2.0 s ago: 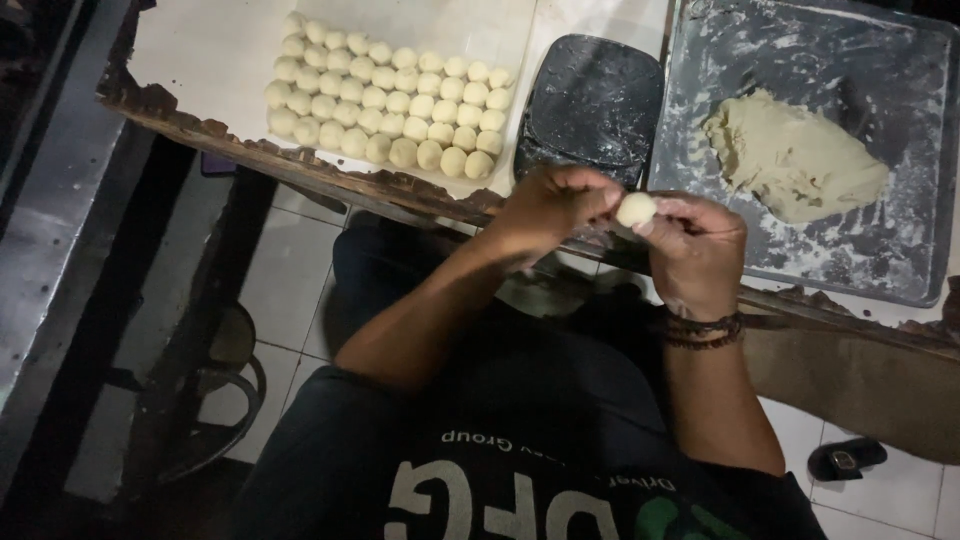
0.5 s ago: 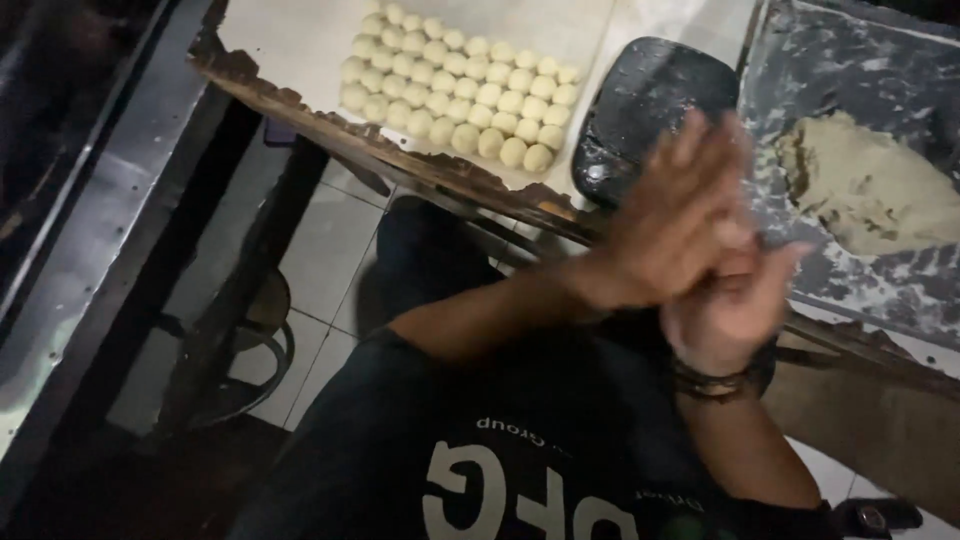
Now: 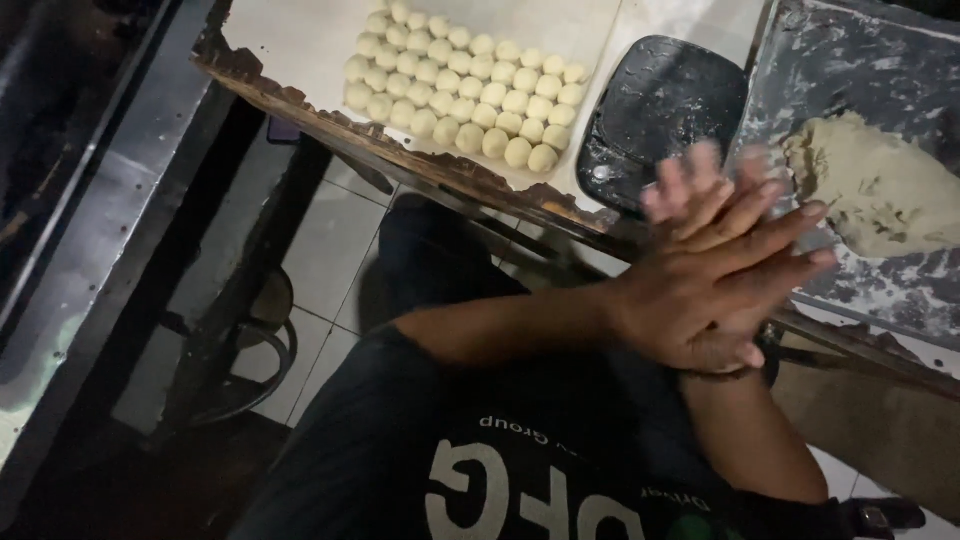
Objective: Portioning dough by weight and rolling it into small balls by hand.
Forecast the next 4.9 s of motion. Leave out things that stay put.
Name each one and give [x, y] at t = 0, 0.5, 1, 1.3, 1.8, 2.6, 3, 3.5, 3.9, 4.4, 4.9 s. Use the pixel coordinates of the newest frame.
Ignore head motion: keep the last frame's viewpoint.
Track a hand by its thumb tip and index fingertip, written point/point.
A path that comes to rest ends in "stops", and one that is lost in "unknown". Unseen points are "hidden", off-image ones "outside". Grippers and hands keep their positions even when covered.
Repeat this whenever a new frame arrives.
small round dough ball: hidden hidden hidden hidden hidden hidden hidden hidden [680, 191] [592, 41] [589, 47]
left hand: [769, 338]/[811, 244] [759, 268]/[770, 160] [756, 310]/[791, 204] [761, 307]/[793, 201] [755, 297]/[792, 202] [741, 223]/[742, 125] [759, 256]/[769, 156] [689, 184]/[700, 126] [680, 188]/[705, 158] [598, 46]/[600, 26] [604, 50]/[596, 58]
right hand: [745, 232]/[708, 200] [724, 231]/[680, 197] [748, 225]/[692, 189] [757, 225]/[692, 188] [757, 214]/[684, 176] [704, 214]/[648, 194] [670, 220]/[639, 240] [664, 206]/[654, 208] [714, 200]/[695, 199] [762, 211]/[760, 220] [765, 218]/[761, 217]

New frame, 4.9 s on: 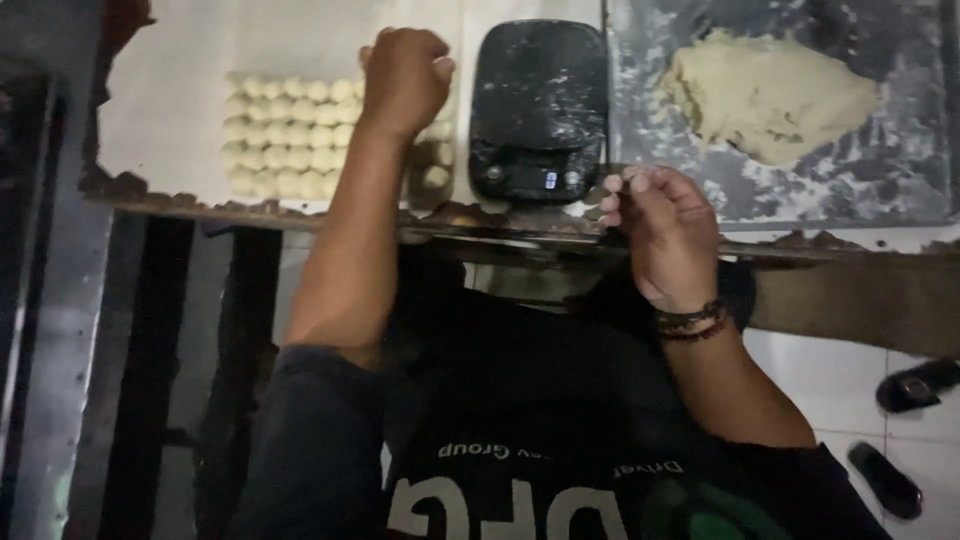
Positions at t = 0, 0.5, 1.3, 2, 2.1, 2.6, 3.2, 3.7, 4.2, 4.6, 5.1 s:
small dough portion: hidden hidden hidden hidden hidden hidden hidden hidden [764, 200] [776, 198] [700, 169]
large lump of dough: [768, 94] [768, 94] [763, 90] [756, 94] [751, 89] [751, 84] [751, 96] stops
left hand: [448, 61]/[445, 71] [613, 162]/[607, 177] [660, 229]/[697, 203] [677, 232]/[694, 201] [672, 235]/[688, 208] [656, 232]/[683, 201] [667, 239]/[671, 174] stops
right hand: [636, 179]/[634, 178] [801, 144]/[827, 129] [775, 155]/[783, 144] [744, 162]/[748, 144] [753, 156]/[756, 142] [883, 93]/[900, 88] [710, 204]/[703, 167] [687, 200]/[698, 192] [796, 210]/[796, 197] [787, 198]/[795, 198] [708, 184]/[718, 174]

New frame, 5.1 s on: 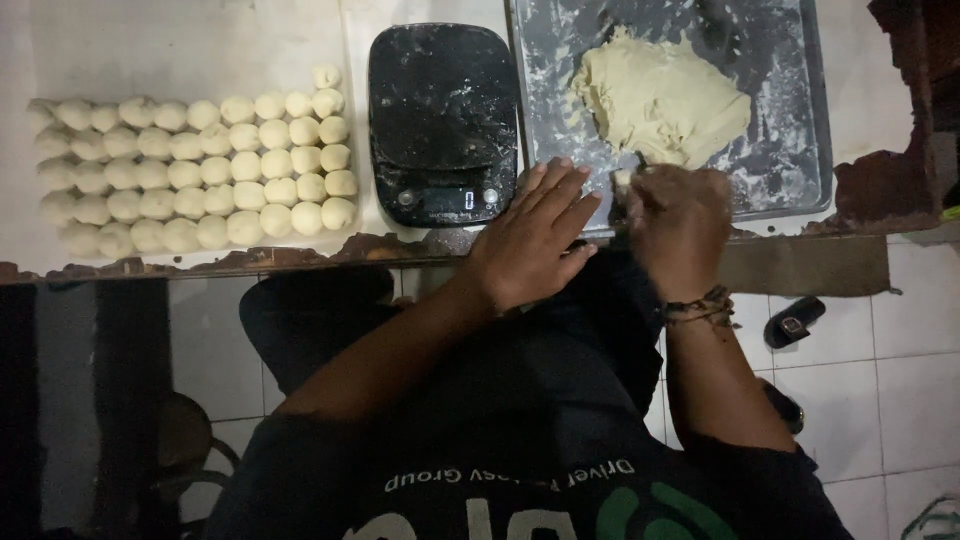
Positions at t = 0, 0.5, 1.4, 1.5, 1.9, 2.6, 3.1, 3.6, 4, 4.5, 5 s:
small dough portion: [622, 180] [621, 190] [619, 209] [619, 211] [550, 142] [438, 116] [438, 116] [438, 116] [455, 97] [548, 204] [538, 205]
left hand: [596, 247]/[601, 194] [596, 248]/[600, 192] [596, 248]/[596, 198] [594, 246]/[593, 200] [567, 248]/[565, 234] [558, 252]/[548, 253] [568, 250]/[565, 239] [570, 254]/[555, 251] [560, 258]/[543, 265] [538, 246]/[539, 197] [543, 247]/[542, 215]
right hand: [632, 195]/[640, 184] [621, 185]/[637, 167] [628, 203]/[628, 195] [621, 205]/[627, 194] [555, 151]/[569, 136] [485, 105]/[462, 75] [604, 165]/[598, 145] [480, 124]/[477, 106] [459, 100]/[455, 74] [552, 212]/[566, 150] [597, 220]/[611, 125]

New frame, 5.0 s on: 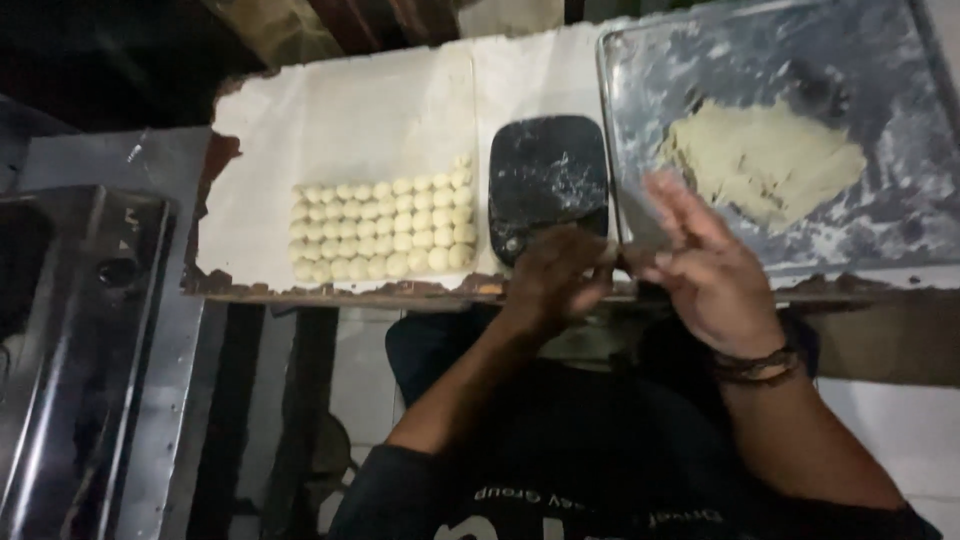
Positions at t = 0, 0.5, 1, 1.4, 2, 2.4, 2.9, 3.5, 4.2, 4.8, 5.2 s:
small dough portion: [606, 244] [592, 242] [632, 271] hidden hidden hidden hidden hidden hidden hidden hidden
left hand: [616, 281]/[612, 253] [605, 255]/[597, 240] [620, 288]/[630, 259] [662, 325]/[666, 249] [625, 283]/[633, 210] [633, 342]/[622, 195] [709, 339]/[688, 238] [645, 338]/[626, 216] [592, 345]/[564, 238] [657, 361]/[671, 241] [697, 277]/[709, 219]
right hand: [661, 257]/[669, 179] [670, 269]/[683, 189] [663, 215]/[648, 181] [666, 213]/[625, 195] [643, 357]/[624, 280] [604, 341]/[607, 270] [574, 313]/[582, 259] [584, 323]/[573, 269] [589, 311]/[547, 277] [642, 270]/[574, 249] [696, 281]/[679, 261]

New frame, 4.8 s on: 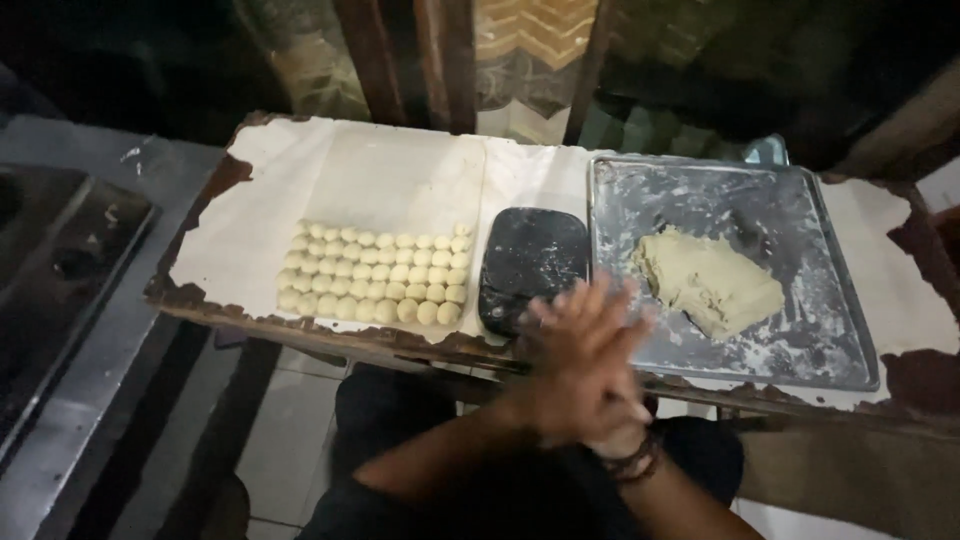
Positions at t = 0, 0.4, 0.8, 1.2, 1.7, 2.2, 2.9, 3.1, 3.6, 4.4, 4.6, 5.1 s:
left hand: [638, 415]/[655, 316] [663, 357]/[677, 309] [762, 399]/[754, 286] [777, 364]/[825, 305] [641, 379]/[668, 339] [622, 375]/[626, 307] [618, 369]/[622, 265] [581, 320]/[577, 237] [596, 332]/[591, 298] [579, 316]/[581, 302] [583, 322]/[590, 312] [594, 345]/[605, 314]
right hand: [623, 341]/[567, 314] [662, 360]/[649, 341] [637, 369]/[633, 363] [649, 371]/[645, 350] [676, 349]/[625, 322] [691, 311]/[656, 266] [598, 342]/[562, 311] [583, 345]/[562, 322] [614, 322]/[614, 306] [611, 338]/[619, 319] [613, 336]/[625, 312] [602, 333]/[610, 312]

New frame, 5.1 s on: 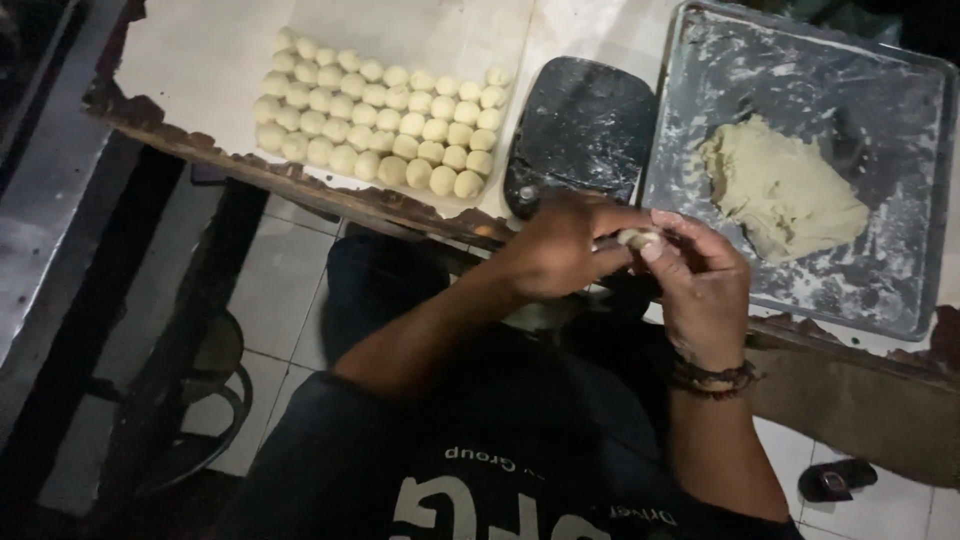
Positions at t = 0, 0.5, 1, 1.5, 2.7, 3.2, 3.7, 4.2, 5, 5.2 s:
small dough portion: [638, 239] [648, 235] [665, 224] [661, 217] [647, 236] [646, 229] [649, 218] [656, 218] hidden hidden
left hand: [638, 256]/[662, 222] [633, 242]/[639, 215] [643, 222]/[646, 219] [656, 222]/[656, 201] [633, 212]/[643, 218] [647, 251]/[648, 216] [644, 230]/[644, 197] [652, 225]/[646, 210] [683, 277]/[695, 197] [734, 329]/[723, 261]
right hand: [649, 243]/[664, 220] [650, 252]/[670, 240] [646, 230]/[676, 247] [681, 237]/[692, 218] [650, 255]/[670, 244] [653, 238]/[673, 228] [648, 233]/[668, 231] [646, 231]/[655, 240] [694, 280]/[689, 221] [709, 282]/[697, 221]

